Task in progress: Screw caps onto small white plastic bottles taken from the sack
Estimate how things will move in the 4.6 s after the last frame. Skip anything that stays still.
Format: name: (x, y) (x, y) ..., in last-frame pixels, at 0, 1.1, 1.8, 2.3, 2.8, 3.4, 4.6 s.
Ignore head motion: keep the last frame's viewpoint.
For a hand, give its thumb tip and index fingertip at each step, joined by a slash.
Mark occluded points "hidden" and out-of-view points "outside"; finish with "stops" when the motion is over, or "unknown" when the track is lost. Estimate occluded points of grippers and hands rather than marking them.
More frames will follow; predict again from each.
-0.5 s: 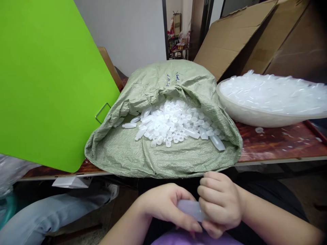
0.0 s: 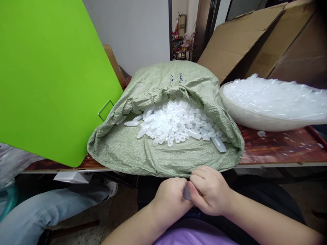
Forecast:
small translucent bottle cap: hidden (190, 146) (193, 158) (193, 157) (194, 158) (193, 157) (201, 188)
bunch of small white plastic bottles: hidden hidden hidden hidden hidden (146, 117) (183, 198)
left hand: (192, 194)/(187, 197) (166, 189)/(174, 180) (141, 137)/(141, 130) (152, 121)/(146, 117) (148, 127)/(151, 116) (144, 124)/(144, 116) (188, 220)/(191, 202)
right hand: (189, 184)/(195, 192) (187, 148)/(188, 144) (192, 162)/(189, 155) (191, 161)/(189, 155) (192, 163)/(190, 154) (192, 161)/(190, 153) (199, 194)/(198, 191)

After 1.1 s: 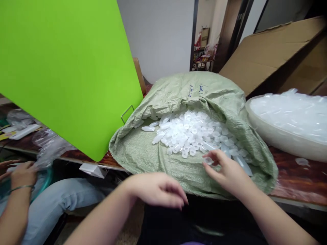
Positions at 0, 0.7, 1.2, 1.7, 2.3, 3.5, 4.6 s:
small translucent bottle cap: (208, 161) (210, 174) (210, 174) (211, 175) (211, 174) (219, 212) (222, 213)
bunch of small white plastic bottles: hidden hidden hidden hidden (162, 123) (196, 218) (205, 215)
left hand: (180, 202)/(188, 194) (156, 142)/(157, 135) (168, 128)/(163, 123) (164, 133)/(167, 123) (160, 129)/(161, 122) outside/(205, 224) (197, 217)/(204, 200)
right hand: (204, 162)/(206, 158) (208, 179)/(205, 170) (207, 177)/(205, 170) (208, 179)/(207, 170) (209, 177)/(207, 169) (216, 218)/(215, 214) (222, 214)/(216, 205)

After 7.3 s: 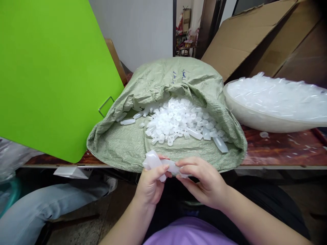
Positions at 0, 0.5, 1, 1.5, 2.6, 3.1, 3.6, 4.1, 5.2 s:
small translucent bottle cap: (183, 172) (193, 184) (195, 174) (188, 174) hidden hidden hidden hidden hidden
bunch of small white plastic bottles: (159, 165) (168, 171) (168, 169) (163, 170) (201, 207) (193, 197) (169, 167) (169, 173) (170, 172)
small translucent bottle cap: hidden hidden hidden hidden hidden hidden (195, 156) (185, 178) (191, 174)
left hand: (169, 166)/(163, 159) (179, 174)/(174, 168) (179, 169)/(170, 164) (174, 170)/(166, 167) (197, 198)/(200, 200) (207, 212)/(205, 196) (174, 161)/(173, 156) (177, 165)/(175, 171) (176, 163)/(175, 171)
right hand: (183, 179)/(177, 171) (198, 193)/(187, 192) (196, 171)/(188, 173) (187, 180)/(188, 176) (186, 138)/(188, 135) (186, 144)/(185, 141) (193, 161)/(189, 150) (197, 193)/(187, 191) (200, 187)/(190, 182)

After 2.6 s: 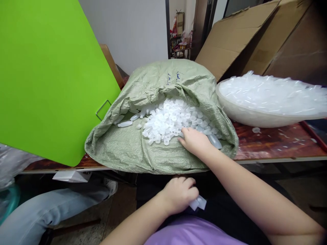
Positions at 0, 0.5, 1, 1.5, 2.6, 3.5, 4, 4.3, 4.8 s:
bunch of small white plastic bottles: (198, 202) (189, 192) (164, 165) (165, 170) (166, 170) (165, 168) (166, 178) (171, 185) (179, 184)
small translucent bottle cap: hidden hidden (189, 153) (179, 173) (184, 169) (186, 168) (189, 185) (188, 181) hidden
left hand: (194, 194)/(197, 195) (201, 205)/(200, 190) (169, 158)/(168, 154) (171, 162)/(170, 168) (171, 160)/(171, 168) (171, 163)/(169, 166) (171, 172)/(169, 174) (175, 188)/(175, 179) (184, 187)/(183, 183)
right hand: (181, 136)/(183, 134) (181, 143)/(181, 140) (187, 157)/(183, 147) (190, 187)/(180, 186) (193, 181)/(183, 177) (187, 167)/(186, 175) (183, 187)/(194, 192) (184, 161)/(184, 160) (166, 143)/(168, 142)

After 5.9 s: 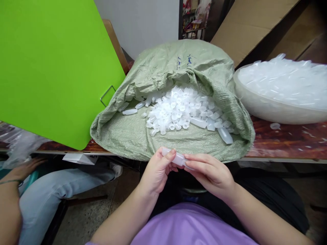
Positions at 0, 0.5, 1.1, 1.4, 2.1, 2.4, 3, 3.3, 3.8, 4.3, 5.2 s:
bunch of small white plastic bottles: (174, 157) (181, 170) (182, 169) (179, 166) (181, 174) (188, 180) hidden hidden hidden hidden hidden
small translucent bottle cap: (186, 163) (193, 173) (197, 170) (194, 167) (194, 172) (205, 184) hidden hidden hidden hidden hidden
left hand: (176, 150)/(172, 157) (184, 157)/(178, 174) (184, 158)/(179, 171) (182, 157)/(178, 171) (188, 169)/(181, 179) (195, 177)/(187, 182) (191, 188)/(197, 180) (136, 117)/(137, 113) (131, 113)/(121, 99) (133, 109)/(127, 102) (134, 110)/(130, 106)
right hand: (193, 170)/(185, 164) (198, 180)/(190, 174) (199, 168)/(191, 163) (194, 170)/(190, 164) (193, 163)/(198, 176) (201, 144)/(199, 145) (186, 130)/(187, 126) (192, 133)/(191, 125) (192, 135)/(190, 131) (191, 135)/(189, 131) (196, 130)/(191, 124)

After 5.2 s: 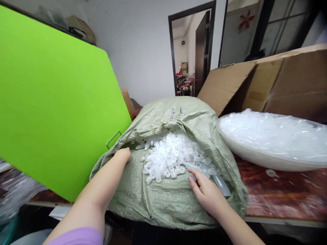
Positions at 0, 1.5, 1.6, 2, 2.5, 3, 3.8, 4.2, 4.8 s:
small translucent bottle cap: (193, 178) (209, 230) (202, 243) (200, 238) outside (198, 241) outside (191, 244) outside
bunch of small white plastic bottles: hidden (171, 238) (170, 231) (168, 226) (168, 231) (166, 229) (164, 232) (162, 230) outside
left hand: (136, 153)/(133, 149) (179, 237)/(177, 214) (177, 230)/(172, 211) (172, 220)/(165, 212) (178, 229)/(169, 219) (176, 231)/(166, 218) (172, 228)/(164, 216) (173, 234)/(164, 218) outside/(193, 232)
right hand: (191, 179)/(187, 171) (208, 243)/(199, 214) outside/(196, 221) outside/(191, 219) outside (199, 238)/(191, 242) outside outside (211, 173)/(211, 168)

